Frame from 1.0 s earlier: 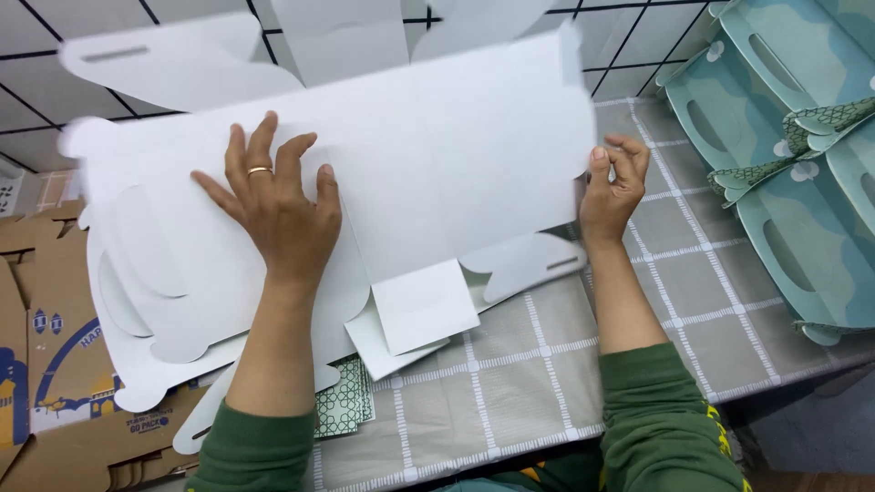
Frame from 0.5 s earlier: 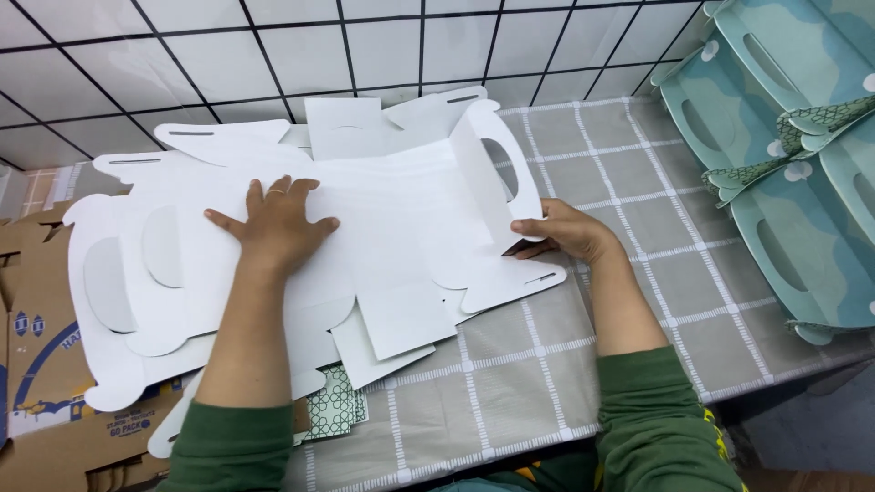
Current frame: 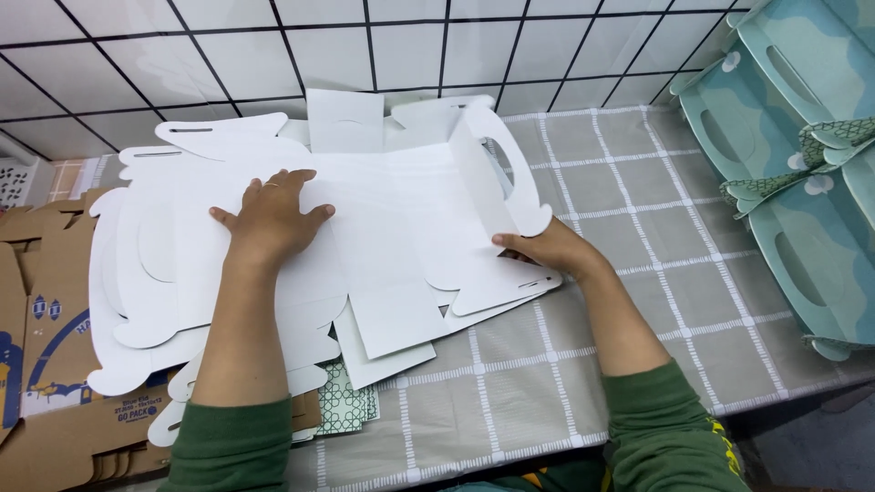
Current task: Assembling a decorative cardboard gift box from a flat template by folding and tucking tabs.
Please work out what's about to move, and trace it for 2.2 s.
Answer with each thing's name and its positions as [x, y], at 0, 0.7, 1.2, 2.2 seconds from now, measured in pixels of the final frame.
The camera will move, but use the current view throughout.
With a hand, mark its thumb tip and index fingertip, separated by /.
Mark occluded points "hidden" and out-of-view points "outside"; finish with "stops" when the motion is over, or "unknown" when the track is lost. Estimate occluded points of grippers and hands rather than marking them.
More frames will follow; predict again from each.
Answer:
white cardboard gift box template: [369, 221] [439, 155] [405, 158] [431, 199]
left hand: [322, 213]/[309, 176] [194, 126]/[136, 82] [169, 146]/[94, 91] [265, 158]/[258, 118]
right hand: [494, 242]/[501, 232] [612, 180]/[593, 160] [574, 170]/[547, 152] [618, 165]/[579, 199]

